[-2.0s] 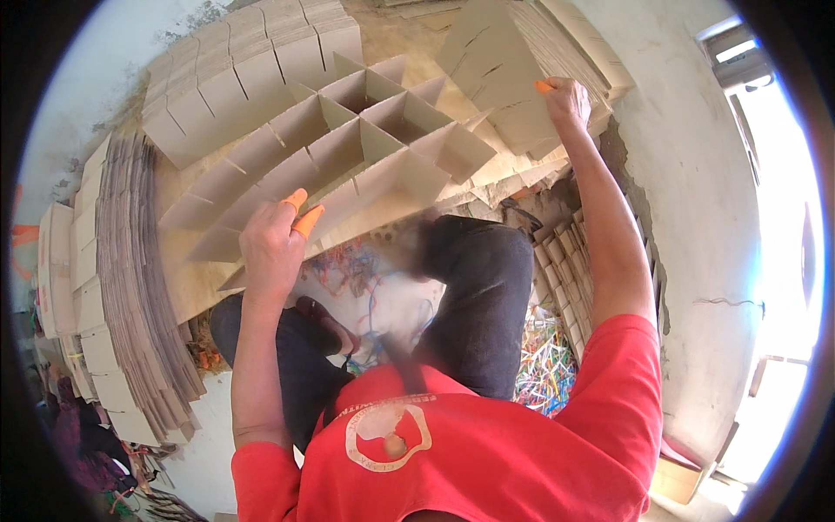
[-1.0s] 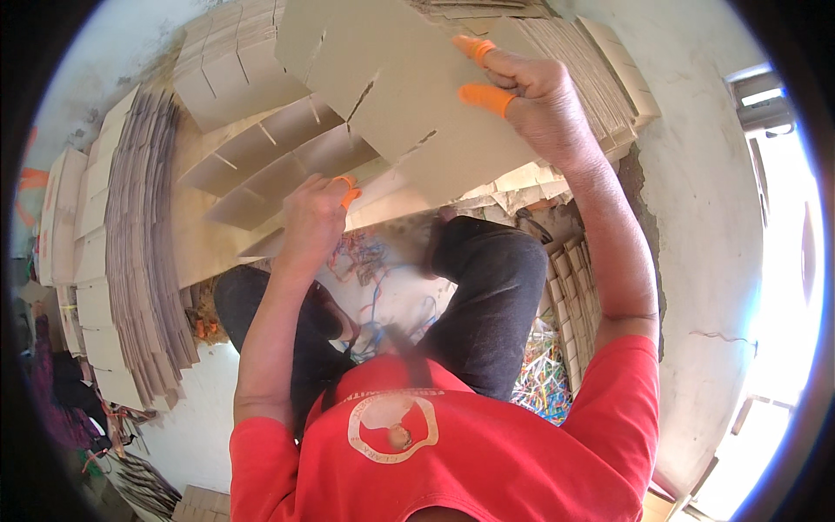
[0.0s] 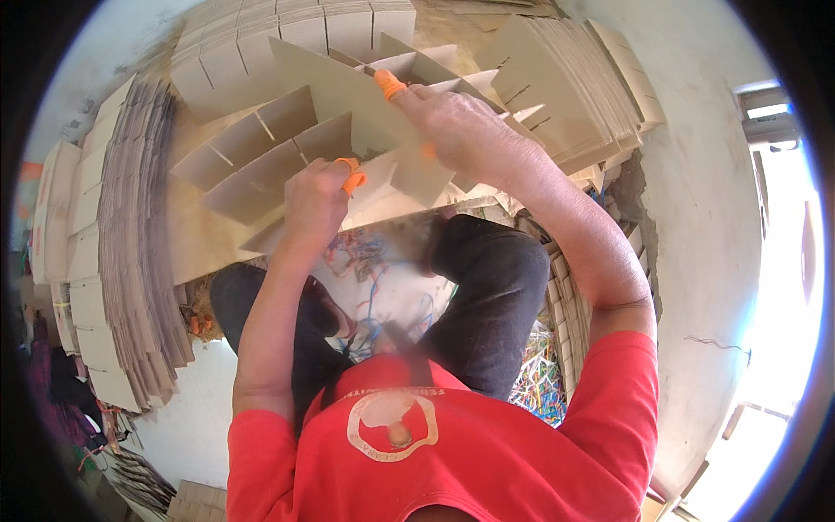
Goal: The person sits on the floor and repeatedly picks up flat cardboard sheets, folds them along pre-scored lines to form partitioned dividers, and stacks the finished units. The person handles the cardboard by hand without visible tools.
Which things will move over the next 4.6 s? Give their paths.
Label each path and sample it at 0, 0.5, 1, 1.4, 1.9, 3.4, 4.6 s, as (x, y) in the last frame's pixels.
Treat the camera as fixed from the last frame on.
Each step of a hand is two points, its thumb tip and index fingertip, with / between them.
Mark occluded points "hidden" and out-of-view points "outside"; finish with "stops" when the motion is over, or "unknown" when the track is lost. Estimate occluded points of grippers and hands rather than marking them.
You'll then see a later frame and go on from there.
cardboard divider grid: (339, 150) (372, 138) (364, 143) (295, 162) (296, 167) (364, 138) (385, 115)
short slotted cardboard sheet: (372, 120) (379, 143) (370, 140) hidden hidden (380, 135) hidden
short slotted cardboard sheet: hidden (529, 81) (585, 69) (365, 111) (327, 124) (314, 172) hidden
short slotted cardboard sheet: hidden hidden hidden hidden hidden (540, 95) (260, 160)
left hand: (342, 180)/(351, 169) (354, 186)/(344, 166) (319, 210)/(304, 187) (315, 217)/(310, 207) (315, 210)/(309, 200) (307, 217)/(294, 197) (280, 239)/(274, 231)
right hand: (422, 135)/(389, 88) (557, 83)/(567, 70) (616, 81)/(622, 70) (451, 121)/(450, 61) (400, 133)/(380, 87) (586, 120)/(594, 108) (342, 175)/(319, 119)

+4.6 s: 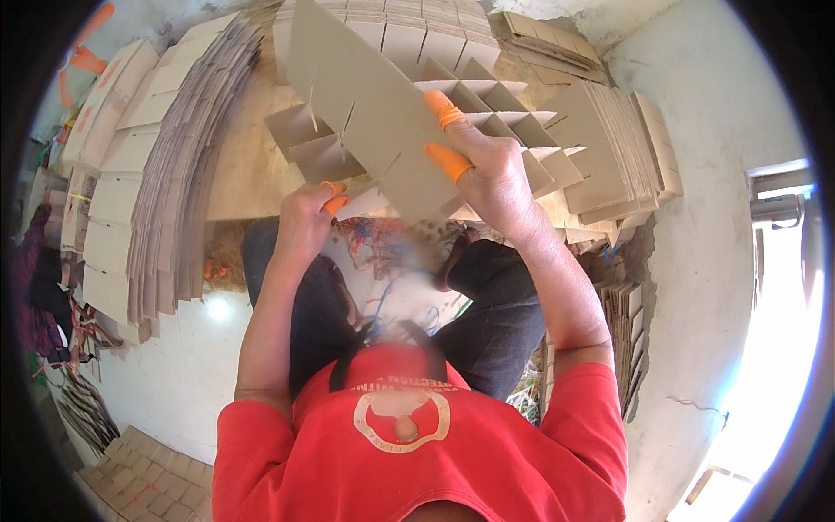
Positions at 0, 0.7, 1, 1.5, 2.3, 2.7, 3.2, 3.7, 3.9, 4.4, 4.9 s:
cardboard divider grid: (450, 130) (430, 133) (426, 138) (419, 146) (321, 104) (148, 122) stops
short slotted cardboard sheet: (372, 117) (347, 131) (342, 145) (338, 136) hidden hidden hidden hidden hidden hidden hidden
short slotted cardboard sheet: hidden hidden hidden hidden hidden (580, 156) (581, 149) (623, 122) (563, 87) (548, 72) (541, 70)
left hand: (340, 201)/(337, 192) (342, 193)/(338, 183) (345, 194)/(344, 184) (355, 168)/(362, 109) (287, 147)/(305, 112) (148, 182)/(132, 160) (340, 159)/(341, 133) (376, 108)/(372, 90) (420, 65)/(424, 37) (423, 37)/(433, 30) (432, 40)/(433, 35)
right hand: (436, 154)/(433, 104) (408, 191)/(386, 146) (404, 203)/(380, 165) (464, 86)/(492, 57) (518, 144)/(508, 115) (589, 194)/(591, 180) (607, 178)/(623, 171) (635, 148)/(646, 154) (587, 129)/(604, 124) (559, 106)/(578, 100) (553, 105)/(572, 97)

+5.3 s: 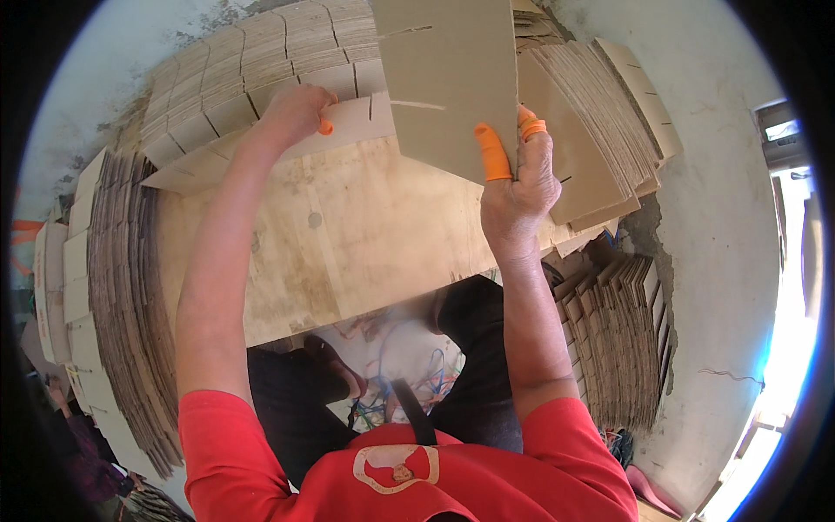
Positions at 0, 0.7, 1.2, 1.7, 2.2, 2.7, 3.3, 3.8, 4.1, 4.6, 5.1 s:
short slotted cardboard sheet: (450, 85) (418, 90) (417, 87) (412, 90) (401, 87) (395, 94) (401, 86) (390, 92) (395, 93) (395, 93) (405, 99)
long slotted cardboard strip: (274, 144) (309, 145) (332, 192) (349, 230) (344, 235) (346, 238) (367, 243) (359, 247) (359, 248) (359, 258) (368, 291)
long slotted cardboard strip: hidden (245, 129) (245, 129) (261, 125) (258, 149) (298, 151) (334, 187) (320, 199) (322, 203) (320, 222) (331, 271)
long slotted cardboard strip: hidden hidden hidden hidden hidden (243, 118) (255, 126) (263, 122) (265, 128) (253, 137) (248, 143)
left hand: (318, 121)/(326, 111) (361, 139)/(362, 138) (372, 160)/(353, 137) (304, 83)/(309, 70) (308, 104)/(318, 100) (358, 141)/(350, 130) (306, 79)/(304, 60) (294, 75)/(298, 70) (302, 83)/(310, 77) (296, 83)/(306, 79) (310, 96)/(317, 96)
right hand: (484, 130)/(514, 103) (463, 151)/(468, 116) (452, 176)/(457, 123) (450, 182)/(464, 112) (448, 185)/(444, 121) (448, 190)/(435, 130) (452, 199)/(446, 142) (450, 203)/(441, 144) (454, 204)/(441, 143) (460, 209)/(443, 148) (474, 233)/(462, 161)

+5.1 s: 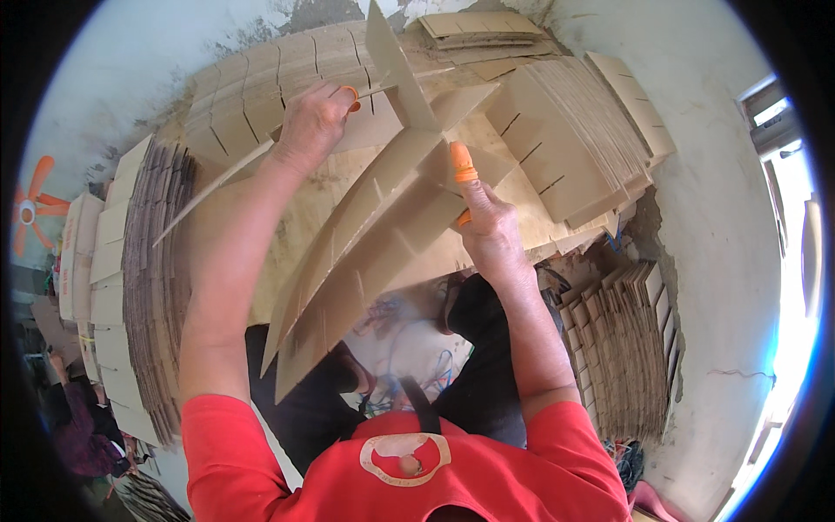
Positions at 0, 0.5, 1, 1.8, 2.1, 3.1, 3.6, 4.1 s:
short slotted cardboard sheet: (412, 104) (420, 108) (431, 154) (473, 192) (468, 192) (471, 192) hidden hidden
long slotted cardboard strip: (378, 257) (385, 270) (395, 278) (415, 259) (410, 261) (411, 266) (404, 277) (405, 276)
long slotted cardboard strip: (350, 213) (355, 230) (366, 237) (393, 225) (386, 224) (380, 234) (348, 254) (350, 257)
long slotted cardboard strip: (287, 134) (296, 130) (325, 181) (342, 201) (336, 202) (325, 216) (305, 229) (308, 232)
short slotted cardboard sheet: (535, 144) (535, 144) (535, 144) (535, 144) (542, 141) (577, 110) (456, 154) (447, 163)
left hand: (338, 102)/(343, 101) (339, 98)/(343, 100) (377, 140)/(358, 120) (353, 290)/(346, 270) (354, 289)/(348, 275) (360, 286)/(351, 274) (357, 294)/(362, 282) (368, 282)/(359, 266)
right hand: (471, 215)/(456, 150) (479, 224)/(466, 159) (489, 214)/(463, 167) (587, 157)/(597, 142) (595, 153)/(594, 146) (627, 120)/(626, 108) (547, 178)/(539, 129) (517, 184)/(505, 141)

